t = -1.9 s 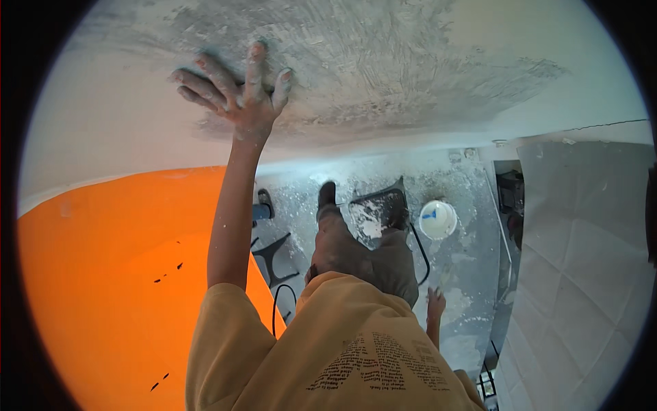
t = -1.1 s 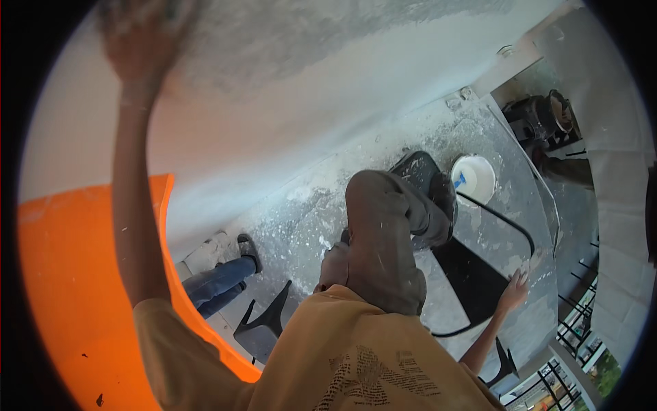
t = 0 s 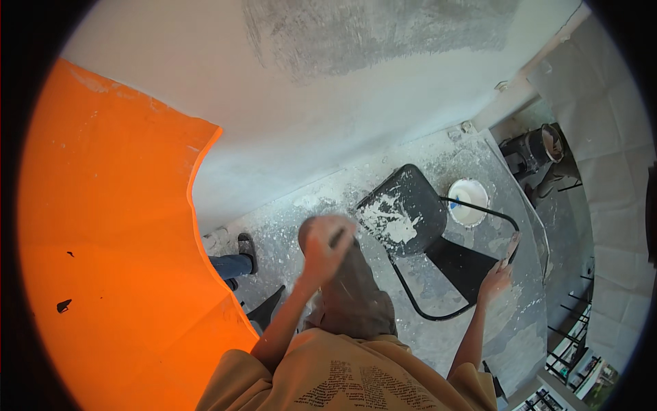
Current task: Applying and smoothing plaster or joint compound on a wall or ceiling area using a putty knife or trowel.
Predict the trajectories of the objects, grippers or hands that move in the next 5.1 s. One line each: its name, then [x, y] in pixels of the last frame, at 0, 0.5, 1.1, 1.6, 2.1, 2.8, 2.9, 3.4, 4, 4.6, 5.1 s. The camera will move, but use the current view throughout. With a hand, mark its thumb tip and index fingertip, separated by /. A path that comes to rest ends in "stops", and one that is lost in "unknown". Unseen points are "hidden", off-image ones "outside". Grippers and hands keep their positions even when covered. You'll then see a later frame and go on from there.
black plaster-stained metal chair: [423, 231] [425, 229] [392, 206] [392, 206] [392, 206] [392, 206] [392, 206] [392, 206] [392, 206] [434, 221] [437, 221]
metal putty knife: [510, 251] [507, 249] [522, 250] hidden hidden [450, 154] [445, 152] hidden hidden [487, 194] [491, 189]
left hand: [351, 232]/[352, 227] [449, 333]/[453, 308] [462, 307]/[448, 299] [491, 288]/[473, 282] [485, 289]/[469, 281] [478, 292]/[465, 286] [480, 293]/[466, 288] [484, 290]/[470, 279] [396, 283]/[381, 291] [413, 278]/[405, 289] [417, 273]/[408, 286]
right hand: [502, 262]/[502, 273] [499, 261]/[500, 267] [512, 253]/[508, 259] [472, 199]/[471, 198] [457, 186]/[457, 181] [439, 164]/[440, 159] [441, 153]/[439, 155] [443, 188]/[444, 187] [456, 213]/[457, 214] [484, 201]/[485, 203] [488, 196]/[490, 198]

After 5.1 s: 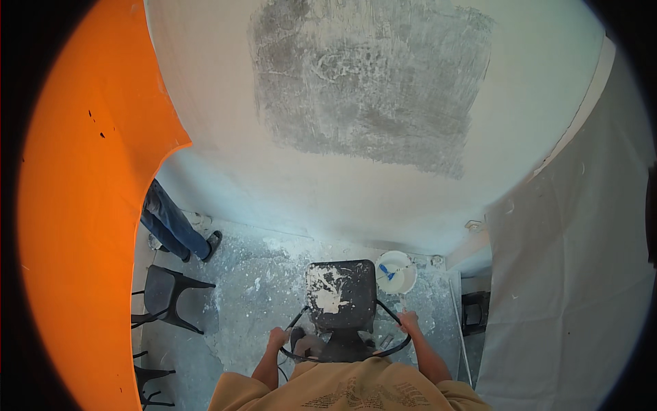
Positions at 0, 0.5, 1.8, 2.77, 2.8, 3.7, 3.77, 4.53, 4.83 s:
black plaster-stained metal chair: [342, 308] [342, 303] [339, 322] [375, 320] [376, 318] [381, 315] [379, 316] [379, 328] [378, 328]
metal putty knife: [403, 307] [401, 303] [400, 339] [440, 330] [441, 328] [449, 334] [448, 335] [449, 389] [442, 387]
left hand: [292, 327]/[281, 334] [295, 321]/[281, 328] [284, 338]/[276, 340] [314, 325]/[309, 324] [314, 323]/[310, 322] [338, 309]/[328, 308] [338, 311]/[328, 311] [336, 339]/[330, 338] [332, 344]/[323, 342]
right hand: [396, 312]/[399, 316] [393, 307]/[399, 312] [392, 346]/[396, 347] [429, 339]/[434, 341] [430, 338]/[434, 340] [441, 339]/[443, 339] [438, 341]/[441, 342] [440, 377]/[443, 378] [419, 388]/[425, 391]

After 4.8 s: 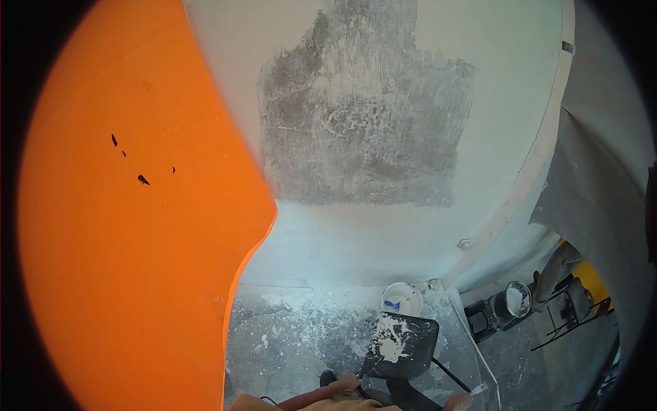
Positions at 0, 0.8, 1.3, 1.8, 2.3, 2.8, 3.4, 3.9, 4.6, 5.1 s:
black plaster-stained metal chair: [400, 358] [398, 355] [401, 355] [408, 356] [426, 356] [426, 356] [426, 356] [426, 356] [426, 356] hidden
metal putty knife: [475, 391] [477, 389] [466, 398] [452, 409] hidden hidden [486, 230] [480, 117] [438, 105] [436, 97]
left hand: [365, 382]/[355, 383] [349, 385]/[351, 379] [345, 263]/[345, 259] [357, 101]/[360, 86] [350, 89]/[352, 69] [419, 44]/[426, 24] [418, 41]/[420, 24] [416, 43]/[419, 26] [430, 91]/[437, 109] [430, 84]/[438, 103]
right hand: [454, 399]/[460, 401] [452, 399]/[455, 399] outside outside outside unknown

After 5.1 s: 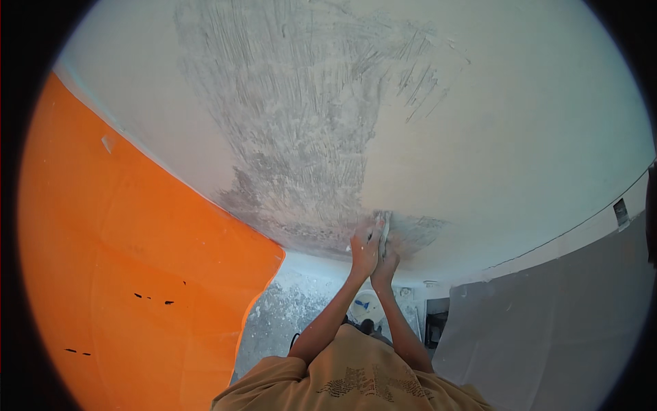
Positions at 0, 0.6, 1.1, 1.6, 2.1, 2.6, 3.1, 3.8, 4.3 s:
metal putty knife: [384, 232] [379, 223] [377, 235] [390, 230] [385, 233] [386, 212] [382, 231] [381, 227] [382, 213]
left hand: [379, 222]/[382, 242] [377, 217]/[380, 234] [373, 225]/[379, 241] [384, 222]/[386, 231] [380, 223]/[379, 237] [382, 211]/[383, 223] [377, 221]/[377, 237] [377, 221]/[376, 236] [374, 215]/[373, 231]

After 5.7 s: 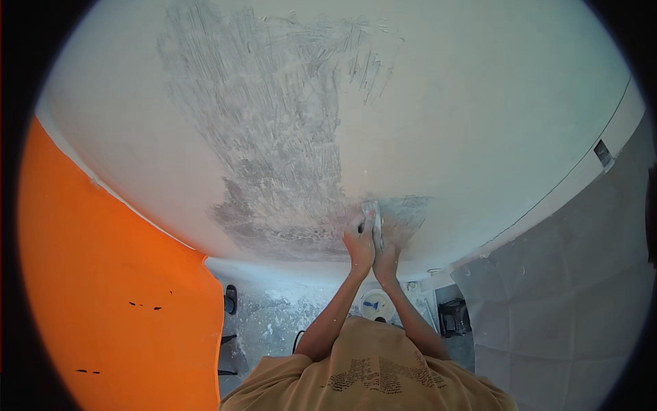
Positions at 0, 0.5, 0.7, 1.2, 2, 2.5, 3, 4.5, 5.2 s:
metal putty knife: [376, 222] [375, 213] [379, 197] [375, 215] [373, 222] [376, 207] [377, 208] [359, 222] [361, 218]
left hand: [372, 208]/[371, 223] [371, 207]/[372, 226] [370, 199]/[371, 216] [370, 203]/[371, 220] [367, 207]/[371, 223] [369, 198]/[371, 216] [368, 201]/[371, 219] [353, 213]/[351, 230] [356, 210]/[355, 227]
right hand: [374, 231]/[375, 241] [374, 230]/[376, 231] [375, 220]/[377, 224] [373, 229]/[377, 235] [374, 225]/[376, 234] [375, 221]/[376, 228] [376, 224]/[379, 233] [358, 235]/[353, 239] [358, 235]/[355, 237]

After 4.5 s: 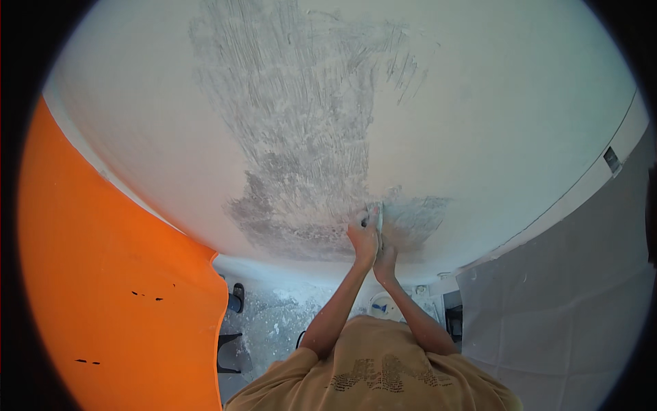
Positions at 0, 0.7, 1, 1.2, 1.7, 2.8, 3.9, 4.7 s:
metal putty knife: [378, 223] [380, 220] [385, 203] [381, 225] [378, 225] [410, 243] [402, 198] [396, 202]
left hand: [372, 213]/[370, 231] [376, 210]/[374, 228] [380, 195]/[377, 212] [377, 213]/[374, 229] [375, 215]/[374, 231] [406, 237]/[406, 244] [403, 193]/[411, 210] [396, 198]/[404, 216]
right hand: [377, 236]/[371, 239] [377, 236]/[373, 238] [381, 221]/[374, 226] [382, 234]/[376, 241] [380, 240]/[377, 245] [412, 260]/[403, 263] [405, 219]/[402, 216] [404, 221]/[400, 228]

